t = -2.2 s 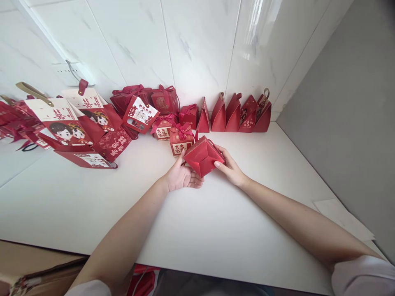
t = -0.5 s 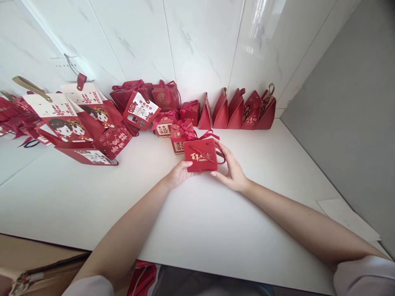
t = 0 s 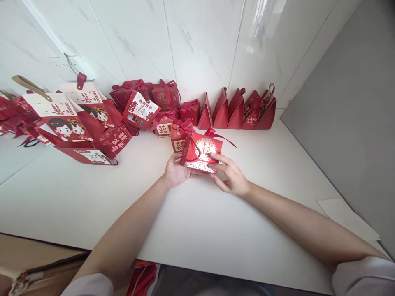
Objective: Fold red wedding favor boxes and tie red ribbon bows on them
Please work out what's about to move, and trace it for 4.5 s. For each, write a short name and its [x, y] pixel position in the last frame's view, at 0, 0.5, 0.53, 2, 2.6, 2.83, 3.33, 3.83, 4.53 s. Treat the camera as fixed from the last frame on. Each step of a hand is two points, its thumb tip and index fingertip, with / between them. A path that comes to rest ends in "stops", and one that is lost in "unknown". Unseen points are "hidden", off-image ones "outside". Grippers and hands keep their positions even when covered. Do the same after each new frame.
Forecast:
red box with gold emblem, bow and cord handle: [202, 154] [200, 158] [200, 158] [199, 156] [199, 156] [198, 157] [200, 157] [196, 161] [203, 167]
left hand: [183, 154]/[201, 156] [183, 156]/[193, 155] [182, 156]/[193, 155] [182, 155]/[193, 153] [182, 155]/[194, 153] [180, 151]/[192, 150] [177, 146]/[185, 148] [183, 152]/[187, 146] [213, 176]/[207, 141]
right hand: [213, 176]/[210, 167] [212, 180]/[202, 176] [212, 180]/[202, 177] [213, 178]/[200, 172] [212, 179]/[198, 175] [211, 180]/[198, 178] [218, 163]/[214, 163] [209, 174]/[212, 161] [220, 156]/[218, 154]

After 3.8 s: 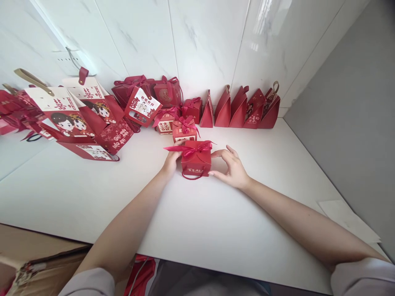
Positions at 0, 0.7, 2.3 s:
red box with gold emblem, bow and cord handle: [196, 159] [204, 165] hidden
left hand: [184, 150]/[188, 144] [214, 175]/[208, 139] [43, 216]/[77, 213]
right hand: [209, 172]/[213, 159] [221, 154]/[219, 153] [214, 166]/[212, 162]

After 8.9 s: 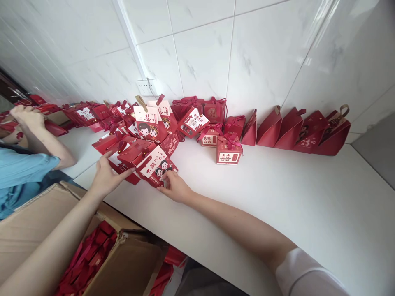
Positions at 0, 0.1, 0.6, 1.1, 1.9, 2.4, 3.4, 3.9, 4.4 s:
red cartoon couple box with cream flap: [157, 168] [157, 168] [162, 168] [163, 171] [267, 199] [343, 173] [363, 147] [371, 149] [374, 126]
red cartoon couple box with loop handle: [143, 156] [143, 156] [150, 161] [153, 166] [314, 220] [350, 171] [353, 159] outside outside
red cartoon bride box with strap: [130, 153] [130, 153] [135, 151] [141, 156] [235, 174] [317, 153] [313, 147] [304, 142] [304, 143]
left hand: [132, 167]/[112, 151] [132, 166]/[120, 147] [142, 155]/[124, 147] [147, 161]/[139, 156] [233, 206]/[228, 199] [302, 176]/[295, 162] [287, 172]/[286, 156] [279, 166]/[280, 162] [280, 166]/[281, 162]
right hand: [157, 189]/[164, 180] [160, 188]/[165, 178] [160, 191]/[173, 162] [162, 194]/[176, 162] [264, 224]/[269, 182] [337, 177]/[341, 160] [359, 161]/[367, 158] [380, 152]/[384, 160] [355, 138]/[354, 137]

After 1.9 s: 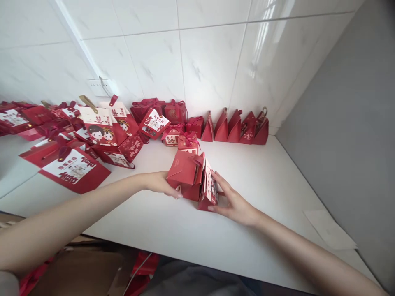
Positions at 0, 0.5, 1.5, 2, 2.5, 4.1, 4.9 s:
red cartoon couple box with cream flap: [208, 186] [263, 159] [275, 139] [279, 140] [276, 125] [280, 120] [280, 120]
red cartoon couple box with loop handle: [193, 186] [256, 156] [252, 151] [293, 137] stops
red cartoon bride box with strap: [183, 169] [245, 146] [243, 143] [238, 140] [237, 141] [230, 146] [272, 138]
left hand: [183, 197]/[181, 193] [241, 165]/[237, 155] [233, 164]/[232, 151] [228, 160]/[229, 157] [229, 159]/[229, 156] [225, 168]/[224, 161] [191, 148]/[185, 132]
right hand: [210, 208]/[213, 172] [261, 163]/[263, 150] [275, 149]/[280, 147] [284, 142]/[287, 147] [269, 134]/[270, 133] [237, 142]/[240, 138] [276, 132]/[292, 130]

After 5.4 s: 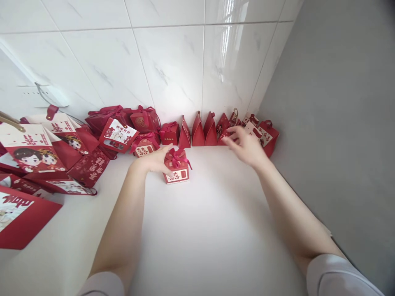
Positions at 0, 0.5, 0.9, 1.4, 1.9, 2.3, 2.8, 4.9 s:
red bow box with cream label: [177, 166] [182, 181] [180, 180] [186, 175] [182, 172] [192, 181] [191, 194] [187, 194]
left hand: [172, 175]/[172, 144] [175, 180]/[178, 161] [161, 161]/[169, 157] [182, 193]/[179, 163] [183, 186]/[171, 159] [160, 176]/[173, 179] [178, 184]/[184, 163] unknown
right hand: [225, 140]/[227, 132] [185, 196]/[192, 159] [184, 195]/[187, 160] [199, 179]/[190, 164] [190, 182]/[189, 161] [201, 165]/[191, 170] [192, 174]/[190, 175] [190, 178]/[190, 181]

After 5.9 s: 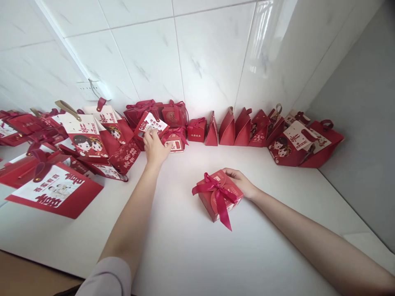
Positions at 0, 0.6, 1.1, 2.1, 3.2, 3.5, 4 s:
small red bow box with cream label: [175, 141] [175, 141] [175, 141] [179, 137] [194, 114] [197, 114] [197, 114]
small red pouch box with white printed flap: [151, 127] [157, 122] [157, 146] [274, 140] stops
left hand: [171, 142]/[157, 128] [163, 131]/[147, 112] [157, 128]/[154, 126] [189, 144]/[167, 132] [200, 130]/[190, 120] [203, 137]/[199, 127] [200, 164]/[217, 167]
right hand: [220, 176]/[219, 178] [220, 174]/[218, 177] [221, 171]/[219, 175] [271, 145]/[292, 130] [250, 155]/[252, 142] [244, 158]/[240, 148] [235, 209]/[227, 163]

